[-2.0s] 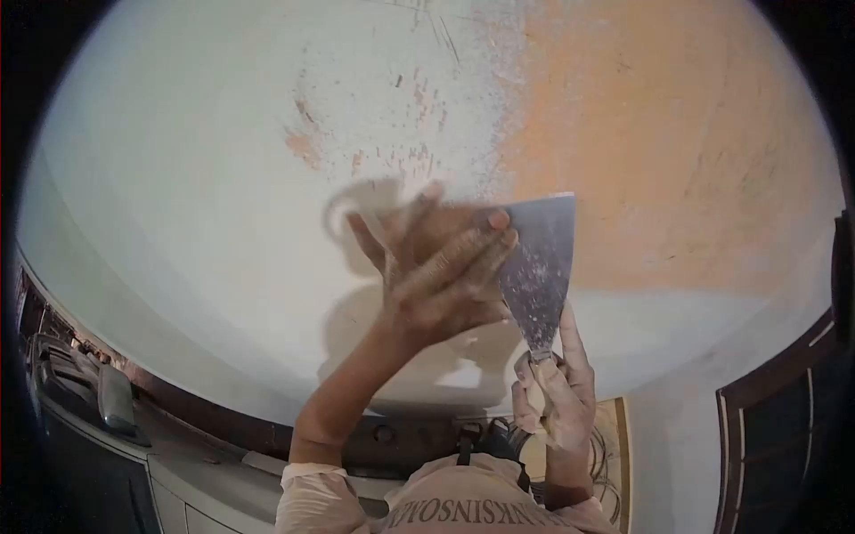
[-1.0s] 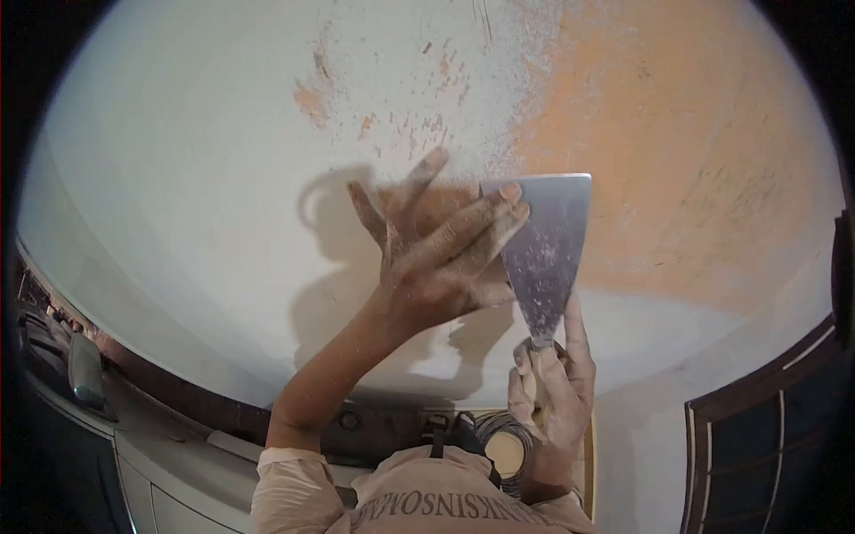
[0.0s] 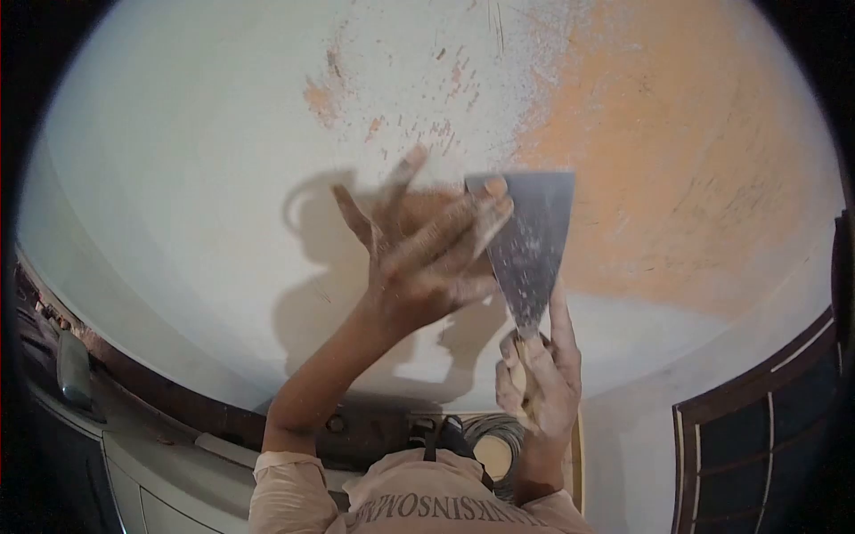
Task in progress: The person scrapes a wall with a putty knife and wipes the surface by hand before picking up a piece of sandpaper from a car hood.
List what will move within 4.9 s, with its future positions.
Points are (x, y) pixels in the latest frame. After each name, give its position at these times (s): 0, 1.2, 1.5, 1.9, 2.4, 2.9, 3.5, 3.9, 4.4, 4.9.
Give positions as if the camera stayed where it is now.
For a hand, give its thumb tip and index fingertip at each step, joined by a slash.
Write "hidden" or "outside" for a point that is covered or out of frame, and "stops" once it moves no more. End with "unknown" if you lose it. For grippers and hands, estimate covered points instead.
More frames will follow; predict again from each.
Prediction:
metal putty knife with cream handle: (526, 270) (467, 268) (458, 268) (461, 286) (456, 269) (565, 332) (611, 371) (610, 398) stops
left hand: (505, 283)/(501, 221) (454, 274)/(433, 203) (430, 266)/(418, 208) (431, 275)/(425, 222) (425, 251)/(425, 201) (347, 118)/(267, 26) (524, 327)/(564, 309) (439, 209)/(416, 110) (487, 335)/(479, 293) (445, 285)/(391, 241)
right hand: (534, 341)/(543, 287) (472, 344)/(495, 284) (462, 347)/(487, 286) (461, 356)/(487, 297) (459, 342)/(485, 275) (544, 385)/(550, 351) (581, 411)/(589, 394) (588, 431)/(591, 416) stops

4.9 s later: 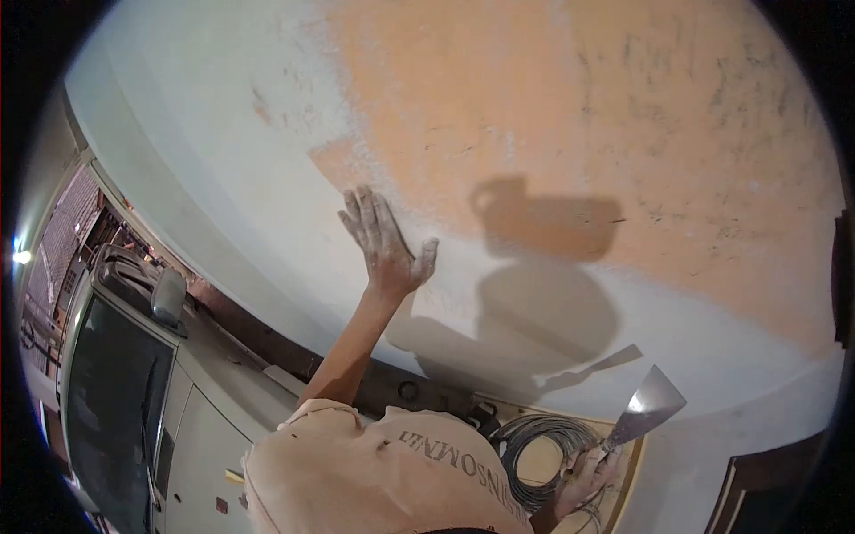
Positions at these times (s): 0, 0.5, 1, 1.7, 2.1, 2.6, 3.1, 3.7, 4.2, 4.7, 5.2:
metal putty knife with cream handle: (639, 417) (635, 418) (589, 362) (478, 315) (487, 326) (472, 335) (473, 337) (484, 339) (489, 337) (472, 310) (485, 320)
left hand: (435, 236)/(374, 191) (442, 248)/(412, 211) (447, 250)/(453, 240) (380, 209)/(356, 175) (369, 199)/(362, 173) (366, 199)/(368, 183) (363, 201)/(367, 185) (373, 201)/(377, 187) (371, 204)/(374, 186) (424, 260)/(423, 232) (441, 245)/(414, 193)
right hand: (597, 450)/(611, 436) (594, 450)/(607, 436) (550, 406)/(554, 390) (454, 363)/(470, 331) (451, 368)/(479, 339) (435, 380)/(470, 346) (437, 383)/(467, 347) (450, 385)/(480, 348) (457, 383)/(484, 351) (456, 361)/(467, 323) (459, 377)/(478, 342)

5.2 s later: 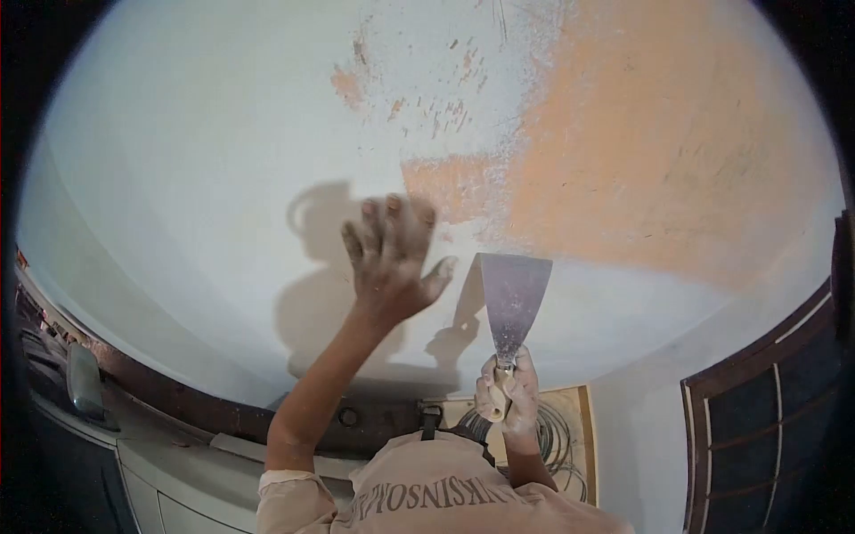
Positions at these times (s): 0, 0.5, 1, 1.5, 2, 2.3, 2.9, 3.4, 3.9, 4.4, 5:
metal putty knife with cream handle: (510, 322) (508, 329) (505, 325) (507, 315) (505, 306) (504, 309) (506, 311) (550, 327) (549, 328) (553, 323) (534, 315)
left hand: (449, 259)/(430, 207) (440, 309)/(453, 300) (406, 222)/(408, 197) (440, 244)/(441, 218) (451, 258)/(454, 238) (451, 256)/(455, 238) (453, 259)/(455, 242) (509, 326)/(523, 304) (493, 337)/(499, 324) (480, 314)/(472, 312) (475, 324)/(490, 314)
right hand: (511, 378)/(501, 343) (512, 384)/(500, 351) (517, 379)/(498, 349) (517, 363)/(502, 324) (521, 353)/(506, 320) (516, 355)/(503, 323) (508, 364)/(498, 342) (547, 374)/(536, 352) (548, 374)/(540, 355) (549, 371)/(541, 359) (536, 367)/(523, 346)

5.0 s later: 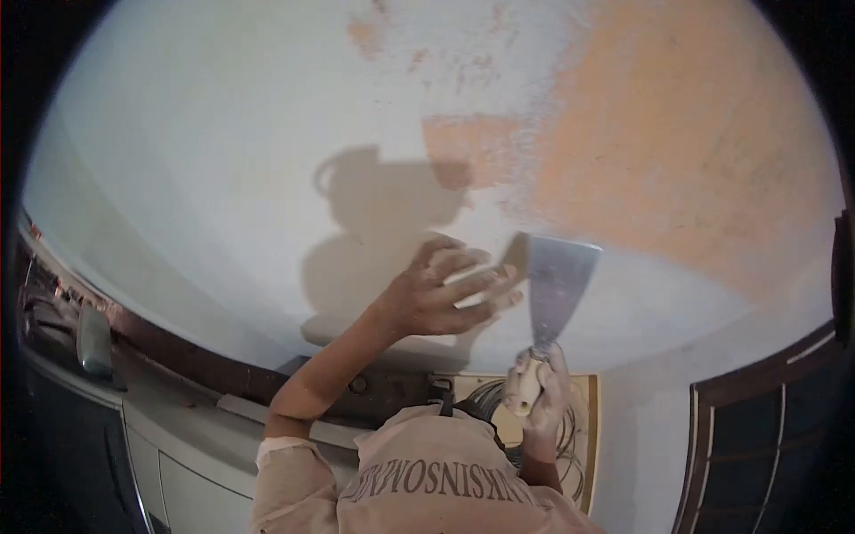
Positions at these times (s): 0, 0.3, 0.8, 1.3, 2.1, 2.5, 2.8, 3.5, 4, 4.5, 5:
metal putty knife with cream handle: (552, 307) (531, 281) (529, 283) (531, 287) (523, 280) (529, 275) (528, 279) (533, 283) (534, 285) (535, 280) (535, 274)
left hand: (488, 312)/(504, 303) (508, 278)/(514, 248) (507, 279)/(507, 238) (509, 273)/(506, 234) (497, 268)/(496, 237) (506, 291)/(499, 243) (506, 270)/(507, 238) (512, 268)/(507, 241) (507, 259)/(505, 257) (511, 263)/(504, 246) (510, 259)/(504, 234)
right hand: (548, 364)/(537, 339) (532, 340)/(525, 300) (535, 343)/(543, 297) (532, 346)/(543, 304) (522, 336)/(536, 297) (525, 336)/(540, 295) (526, 339)/(536, 300) (534, 337)/(547, 299) (533, 334)/(549, 298) (535, 337)/(551, 299) (537, 331)/(555, 294)

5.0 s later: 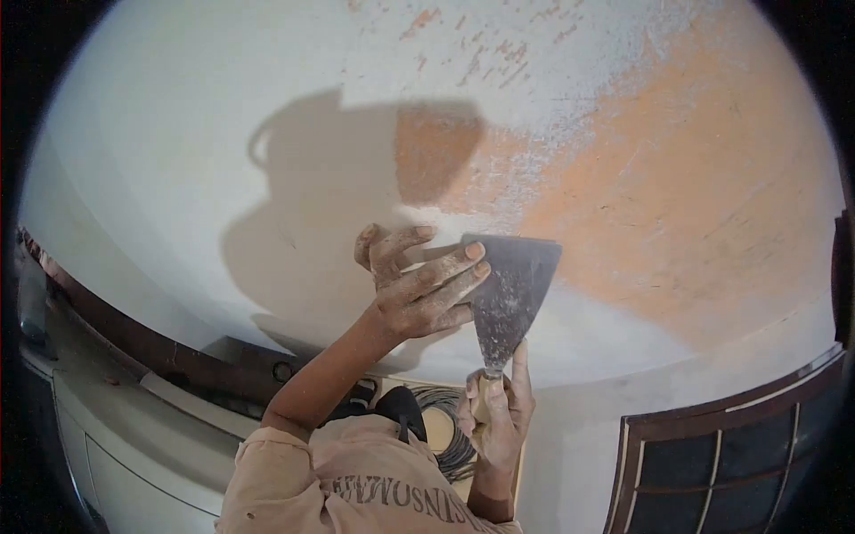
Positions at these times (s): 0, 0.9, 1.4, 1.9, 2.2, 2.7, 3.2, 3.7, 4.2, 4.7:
metal putty knife with cream handle: (502, 318) (508, 324) (513, 329) (511, 326) (522, 329) (541, 319) (531, 320) (520, 320) (485, 320) (482, 309)
left hand: (478, 298)/(478, 271) (476, 309)/(482, 278) (484, 319)/(490, 276) (482, 318)/(490, 276) (491, 319)/(498, 276) (506, 304)/(525, 265) (494, 295)/(506, 260) (488, 295)/(500, 271) (449, 299)/(454, 280) (445, 290)/(448, 269)
right hand: (494, 379)/(515, 336) (491, 388)/(517, 343) (501, 392)/(523, 347) (498, 393)/(523, 348) (511, 396)/(531, 347) (527, 385)/(544, 338) (519, 387)/(536, 343) (512, 393)/(533, 347) (480, 392)/(502, 346) (475, 389)/(505, 342)

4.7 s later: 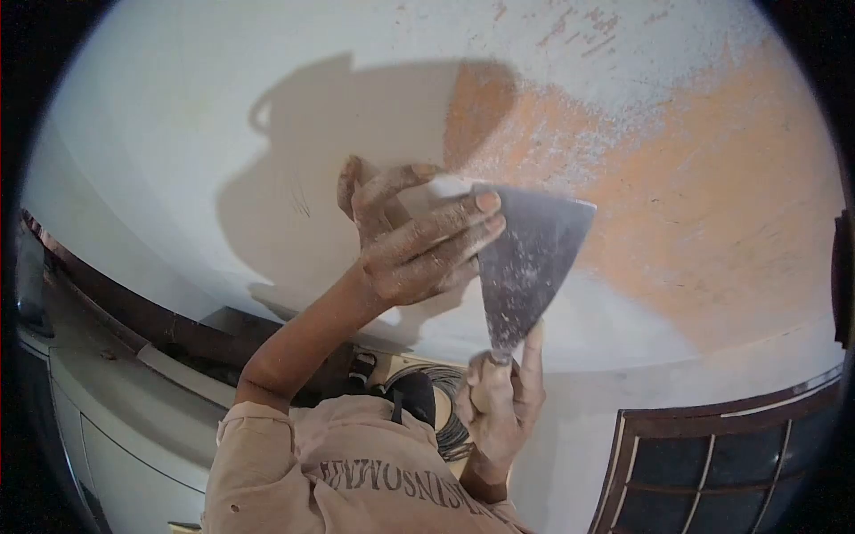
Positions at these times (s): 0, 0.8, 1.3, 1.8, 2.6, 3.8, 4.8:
metal putty knife with cream handle: (516, 286) (505, 295) (508, 291) (505, 301) (520, 305) (513, 309) (514, 297)
left hand: (479, 263)/(487, 240) (465, 279)/(467, 245) (470, 289)/(469, 237) (466, 268)/(479, 244) (483, 269)/(497, 255) (466, 285)/(493, 262) (497, 346)/(480, 249)
right hand: (503, 370)/(533, 323) (491, 366)/(521, 319) (490, 363)/(517, 315) (489, 374)/(514, 325) (503, 373)/(531, 328) (500, 373)/(524, 329) (496, 360)/(507, 321)

